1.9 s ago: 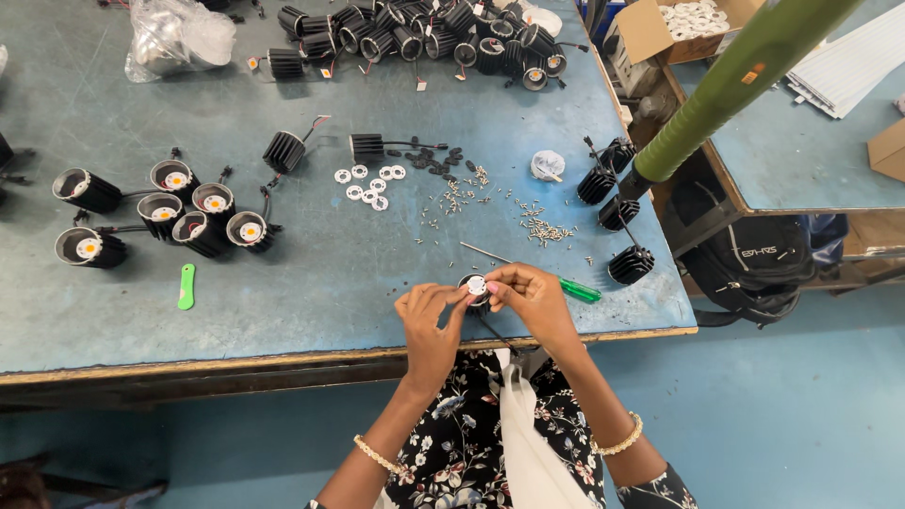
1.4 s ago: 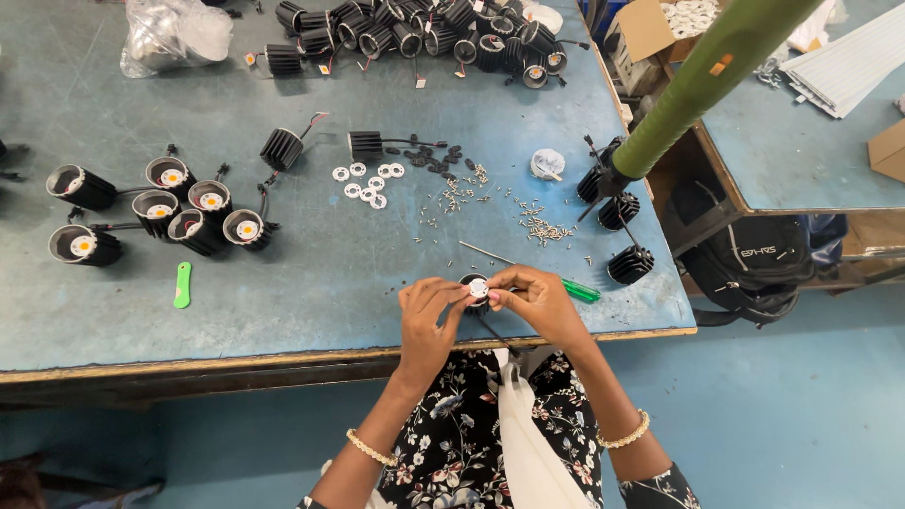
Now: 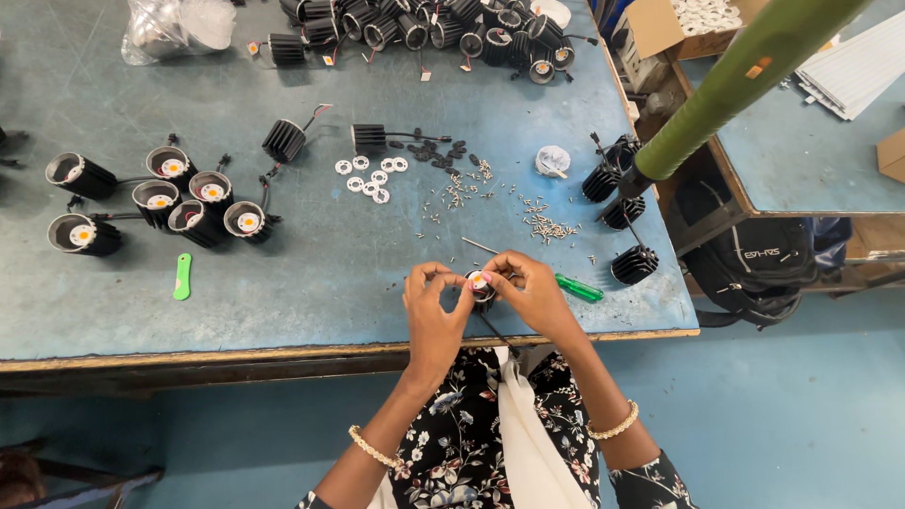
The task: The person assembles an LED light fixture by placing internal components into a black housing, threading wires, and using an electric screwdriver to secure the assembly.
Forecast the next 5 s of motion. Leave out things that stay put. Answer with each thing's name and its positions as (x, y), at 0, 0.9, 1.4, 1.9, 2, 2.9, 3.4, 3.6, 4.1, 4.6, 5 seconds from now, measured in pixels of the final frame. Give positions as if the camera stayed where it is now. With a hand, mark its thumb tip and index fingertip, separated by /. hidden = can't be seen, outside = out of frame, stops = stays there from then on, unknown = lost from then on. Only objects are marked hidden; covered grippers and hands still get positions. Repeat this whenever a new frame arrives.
black finned light housing: (479, 294) (479, 294) (479, 294) (480, 295) (479, 295) (501, 320) (515, 370) (511, 368) (508, 366) (515, 368) (507, 366)
white round LED holder: (479, 281) (478, 287) (482, 289) (482, 294) (482, 293) (499, 318) (513, 365) (509, 364) (503, 360) stops
left hand: (471, 289)/(465, 288) (473, 295)/(465, 294) (484, 311)/(482, 286) (471, 316)/(481, 293) (472, 316)/(481, 294) (505, 354)/(497, 321) (519, 416)/(508, 367) (512, 413)/(504, 367) (505, 407)/(501, 360) (516, 409)/(505, 354) (517, 413)/(500, 358)
right hand: (487, 277)/(485, 275) (487, 283)/(488, 287) (487, 285)/(495, 287) (487, 287)/(492, 286) (487, 286)/(492, 288) (507, 352)/(499, 338) (531, 387)/(531, 384) (529, 390)/(528, 384) (527, 388)/(513, 373) (528, 389)/(510, 367) (533, 395)/(518, 380)

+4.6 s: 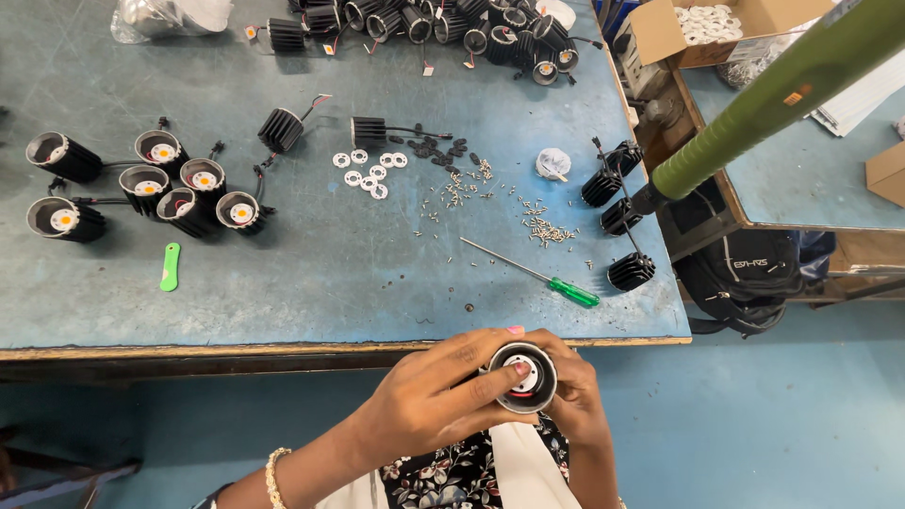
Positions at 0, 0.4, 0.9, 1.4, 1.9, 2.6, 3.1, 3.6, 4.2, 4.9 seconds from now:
black finned light housing: (522, 378) (514, 375) (521, 378) (493, 306) stops
white round LED holder: (520, 373) (514, 374) (516, 373) (488, 307) stops
left hand: (526, 422)/(518, 367) (528, 427)/(513, 372) (522, 409)/(501, 375) (494, 332)/(488, 308) (486, 325)/(485, 299) (486, 333)/(483, 304) (485, 333)/(478, 312) (466, 329)/(478, 304) (483, 330)/(484, 312) (489, 328)/(487, 311)
right hand: (532, 398)/(513, 374) (537, 403)/(521, 387) (525, 373)/(534, 374) (505, 339)/(507, 290) (488, 328)/(496, 290) (485, 333)/(494, 296) (486, 337)/(492, 299) (487, 333)/(490, 298) (470, 210)/(467, 202) (503, 226)/(502, 215)

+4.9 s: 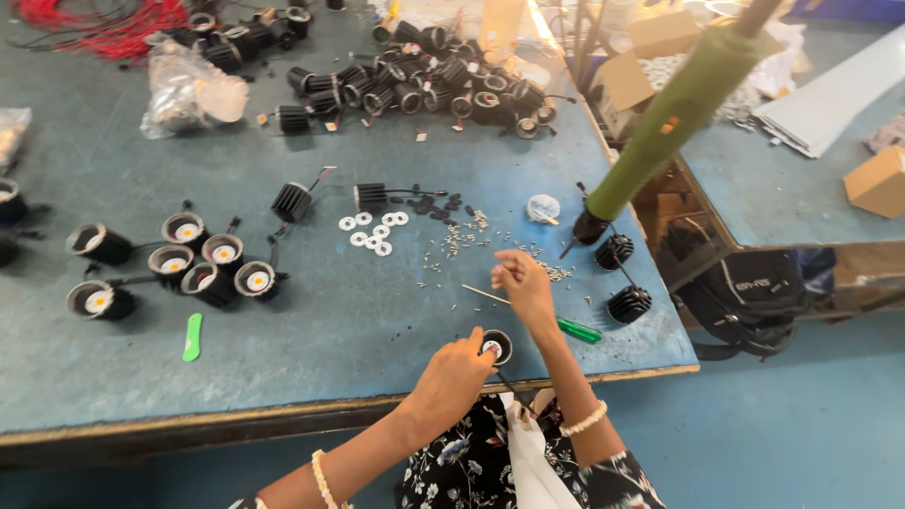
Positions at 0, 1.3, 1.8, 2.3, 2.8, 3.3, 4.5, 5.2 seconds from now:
green electric screwdriver: (667, 124) (667, 124) (701, 130) (668, 137) (699, 121) (670, 154) (597, 258) (583, 251)
small silver screw: (501, 264) (576, 276) (586, 273) (564, 278) (572, 276) (565, 278) hidden hidden
right hand: (499, 269)/(497, 258) (577, 276)/(572, 270) (584, 273)/(588, 269) (559, 279)/(561, 278) (570, 278)/(580, 277) (610, 270)/(630, 195) (601, 287)/(562, 255) (587, 277)/(552, 241)

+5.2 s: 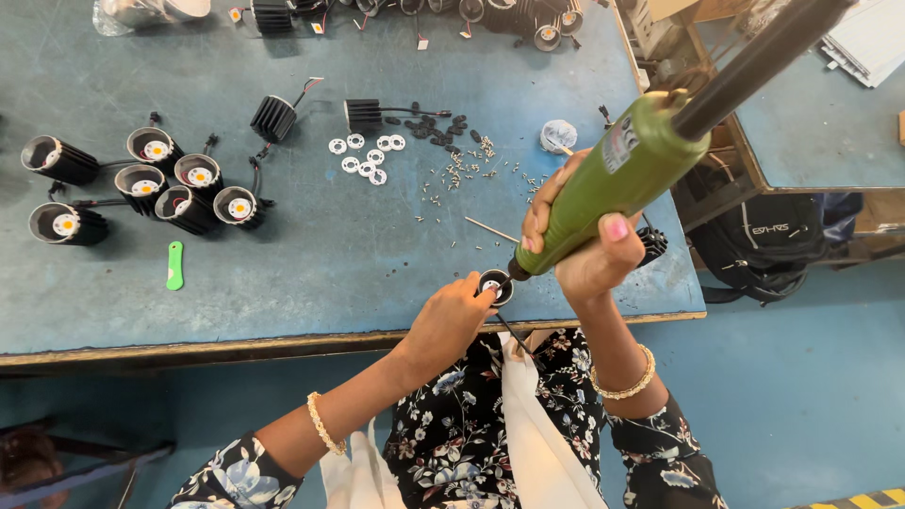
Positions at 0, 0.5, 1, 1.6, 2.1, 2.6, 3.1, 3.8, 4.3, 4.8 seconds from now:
white round LED holder: (491, 290) (490, 272) stops
green electric screwdriver: (608, 187) (749, 173) (761, 182) (749, 193) (767, 202) (784, 212) (785, 215) (772, 209) (765, 199) (755, 204)
small silver screw: hidden hidden hidden (433, 214) (462, 261) (481, 285) (485, 285) (493, 286) stops
left hand: (491, 313)/(487, 299) (490, 296)/(492, 266) (424, 215)/(418, 205) (432, 221)/(429, 214) (467, 265)/(462, 263) (484, 287)/(483, 288) (486, 287)/(483, 286) (493, 294)/(490, 285) (496, 296)/(488, 285) (488, 301)/(489, 290)
right hand: (613, 217)/(573, 173) (793, 214)/(689, 180) (797, 222)/(702, 184) (783, 229)/(686, 190) (834, 252)/(706, 194) (856, 285)/(705, 212) (864, 289)/(711, 212) (852, 279)/(705, 208) (838, 269)/(699, 203) (814, 265)/(692, 205)

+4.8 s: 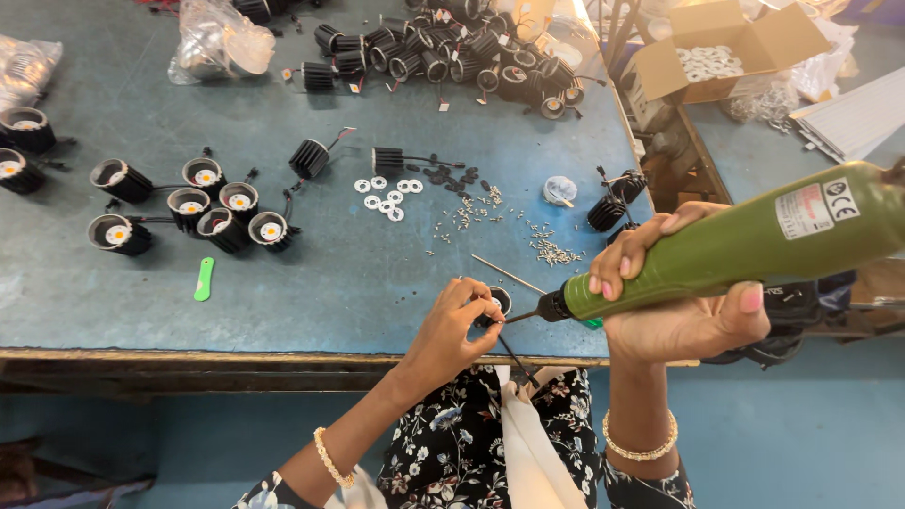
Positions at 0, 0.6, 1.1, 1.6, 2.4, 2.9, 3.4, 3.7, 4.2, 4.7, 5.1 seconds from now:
black finned light housing: (493, 305) (493, 305) (493, 305) (476, 305) (491, 326) stops
white round LED holder: (495, 304) (495, 304) (495, 304) (476, 303) (491, 327) stops
green electric screwdriver: (728, 247) (726, 249) (721, 243) (733, 241) (675, 269) (651, 267) (649, 267) (644, 265) (601, 267) (593, 260) (587, 250)
small silver screw: (502, 321) (504, 324) (508, 323) (522, 325) (500, 324) (496, 321) (495, 321) (495, 320) hidden hidden hidden
left hand: (496, 330)/(497, 320) (503, 332)/(497, 323) (499, 328)/(503, 288) (494, 340)/(483, 270) (484, 350)/(492, 325) (489, 352)/(495, 330) (489, 354)/(493, 329) (487, 350)/(492, 328) (493, 353)/(489, 331) stops
right hand: (770, 295)/(673, 245) (766, 297)/(672, 239) (767, 280)/(672, 241) (776, 284)/(681, 240) (696, 303)/(636, 255) (668, 300)/(618, 258) (661, 299)/(614, 259) (651, 299)/(608, 257) (549, 277)/(572, 252) (533, 262)/(557, 249) (527, 254)/(555, 240)

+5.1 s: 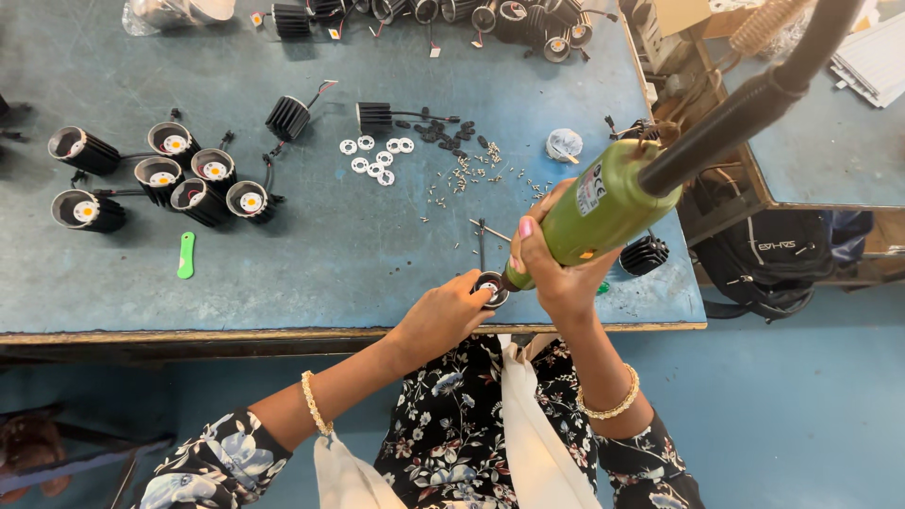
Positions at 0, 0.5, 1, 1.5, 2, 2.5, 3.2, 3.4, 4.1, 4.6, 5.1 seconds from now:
black finned light housing: (489, 290) (488, 289) (488, 288) (489, 288) (486, 290) (485, 292) (486, 289) (485, 291) (504, 299) (489, 279) (473, 281)
green electric screwdriver: (591, 212) (594, 203) (583, 198) (648, 185) (611, 187) (605, 189) (590, 183) (650, 162) (716, 16) stops
left hand: (491, 316)/(482, 299) (489, 314)/(483, 295) (488, 315)/(480, 297) (493, 312)/(486, 280) (502, 312)/(495, 268) (501, 312)/(494, 268) (503, 307)/(488, 263) (503, 311)/(489, 268) (511, 312)/(501, 273) (488, 293)/(485, 252) (489, 305)/(484, 249)
right hand: (523, 218)/(554, 202) (531, 210)/(562, 187) (527, 210)/(550, 185) (572, 195)/(600, 174) (542, 198)/(567, 180) (535, 214)/(560, 184) (541, 238)/(537, 210) (589, 208)/(585, 183) (533, 278)/(501, 281) (477, 289)/(493, 255) (478, 267)/(474, 256)

